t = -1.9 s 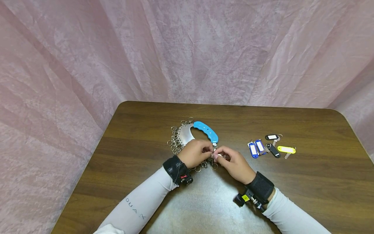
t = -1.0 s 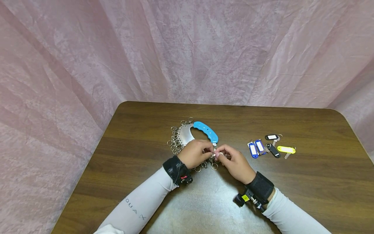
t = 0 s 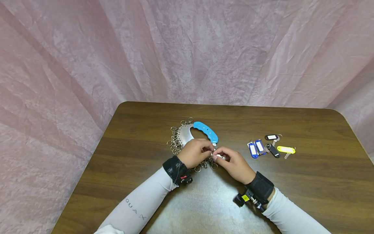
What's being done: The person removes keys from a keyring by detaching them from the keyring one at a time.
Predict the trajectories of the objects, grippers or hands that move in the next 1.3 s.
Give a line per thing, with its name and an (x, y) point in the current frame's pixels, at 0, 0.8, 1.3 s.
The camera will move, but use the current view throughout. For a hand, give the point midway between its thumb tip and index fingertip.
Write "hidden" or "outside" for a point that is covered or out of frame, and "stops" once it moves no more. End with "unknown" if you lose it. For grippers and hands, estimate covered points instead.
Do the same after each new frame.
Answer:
right hand: (211, 157) (213, 155) (217, 151)

